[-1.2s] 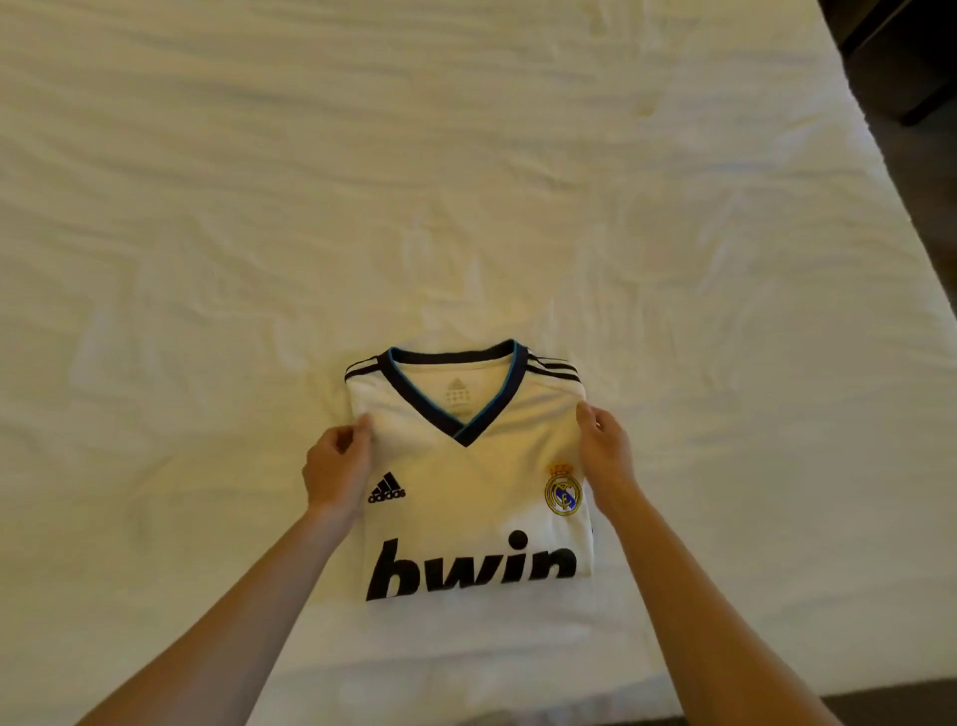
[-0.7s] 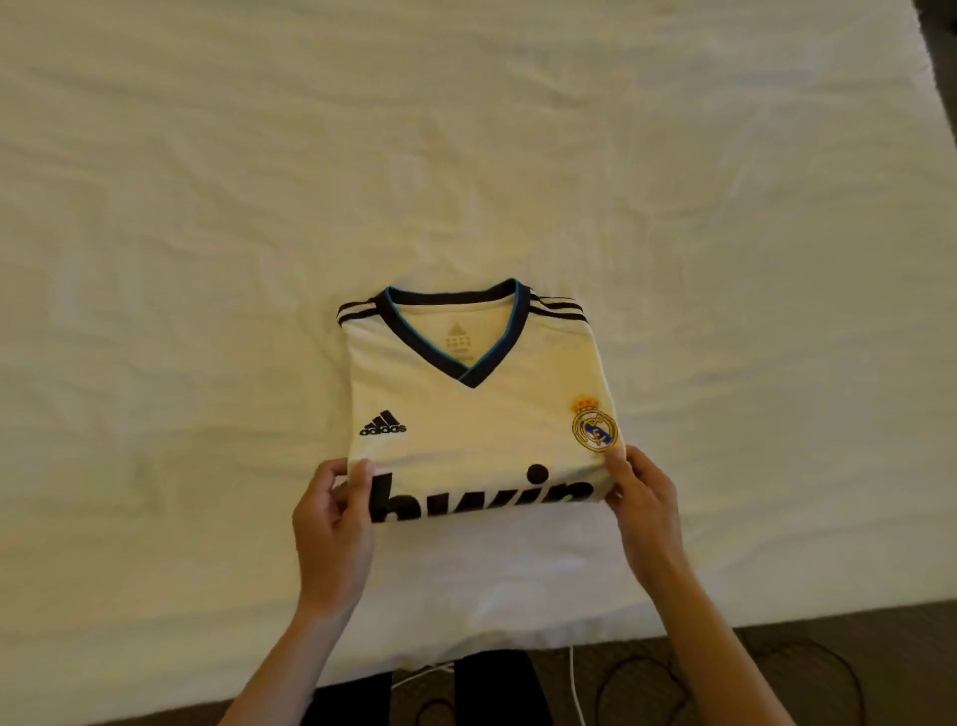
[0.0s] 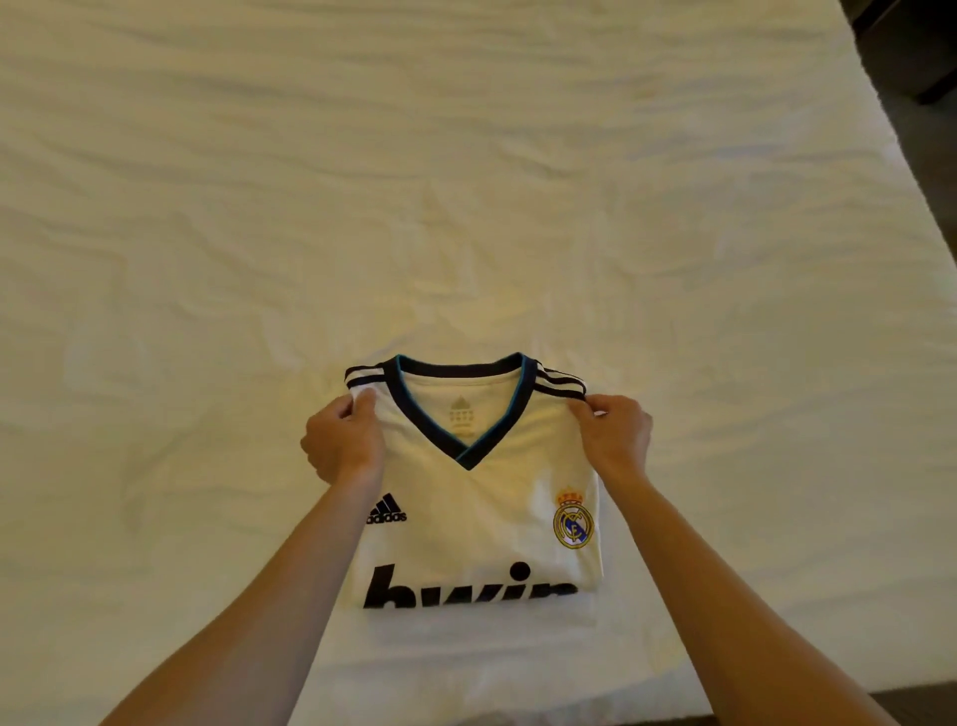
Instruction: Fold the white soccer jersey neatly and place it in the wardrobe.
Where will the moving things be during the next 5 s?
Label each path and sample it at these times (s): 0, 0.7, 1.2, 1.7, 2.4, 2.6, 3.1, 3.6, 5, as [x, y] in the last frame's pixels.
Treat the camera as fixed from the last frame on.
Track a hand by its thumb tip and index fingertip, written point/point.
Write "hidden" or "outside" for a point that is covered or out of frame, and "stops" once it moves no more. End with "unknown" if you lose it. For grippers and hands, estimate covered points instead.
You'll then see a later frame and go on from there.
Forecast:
white soccer jersey: [473, 485] [476, 475] [474, 478] [444, 419] hidden hidden hidden hidden hidden
left hand: [362, 390]/[367, 427] [365, 419]/[371, 435] [403, 423]/[399, 443] [340, 355]/[325, 398] unknown
right hand: [576, 396]/[571, 407] [574, 412]/[574, 385] [541, 419]/[559, 455] [536, 356]/[547, 364] unknown

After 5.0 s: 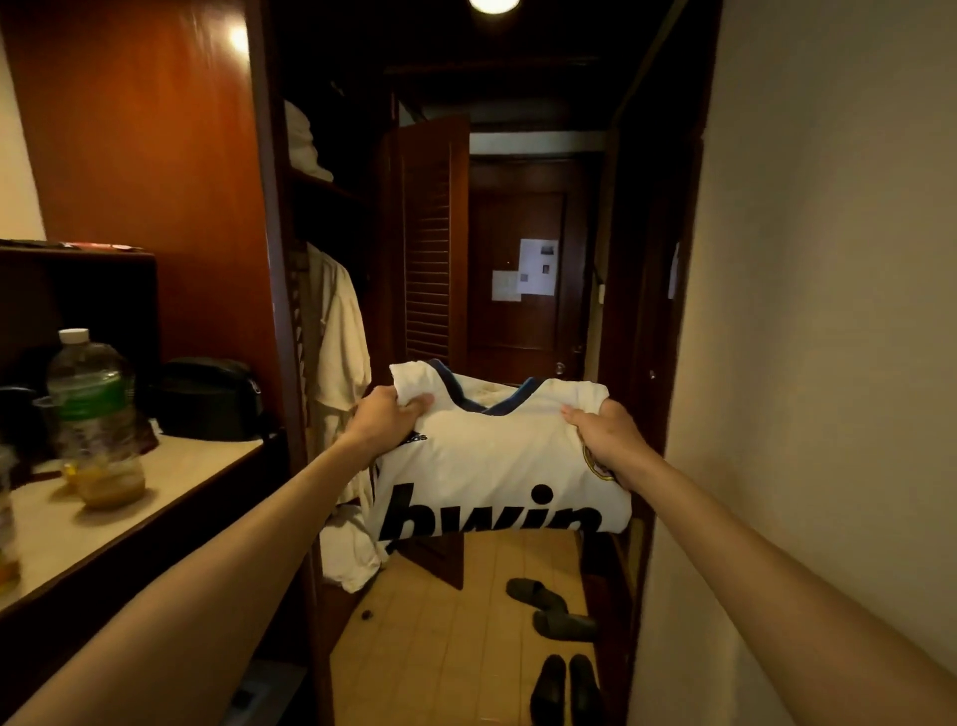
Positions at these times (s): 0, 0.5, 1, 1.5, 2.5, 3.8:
white soccer jersey: [499, 455] [490, 394] [443, 367] [359, 381] [259, 483] [234, 546]
left hand: [429, 394]/[422, 403] [450, 356]/[445, 365] [412, 347]/[412, 353] [331, 368]/[331, 374] [236, 494]/[236, 496] [229, 544]/[206, 553]
right hand: [564, 400]/[575, 412] [525, 361]/[527, 368] [463, 344]/[467, 347] [373, 362]/[374, 368] [264, 466]/[263, 469] [236, 540]/[226, 529]

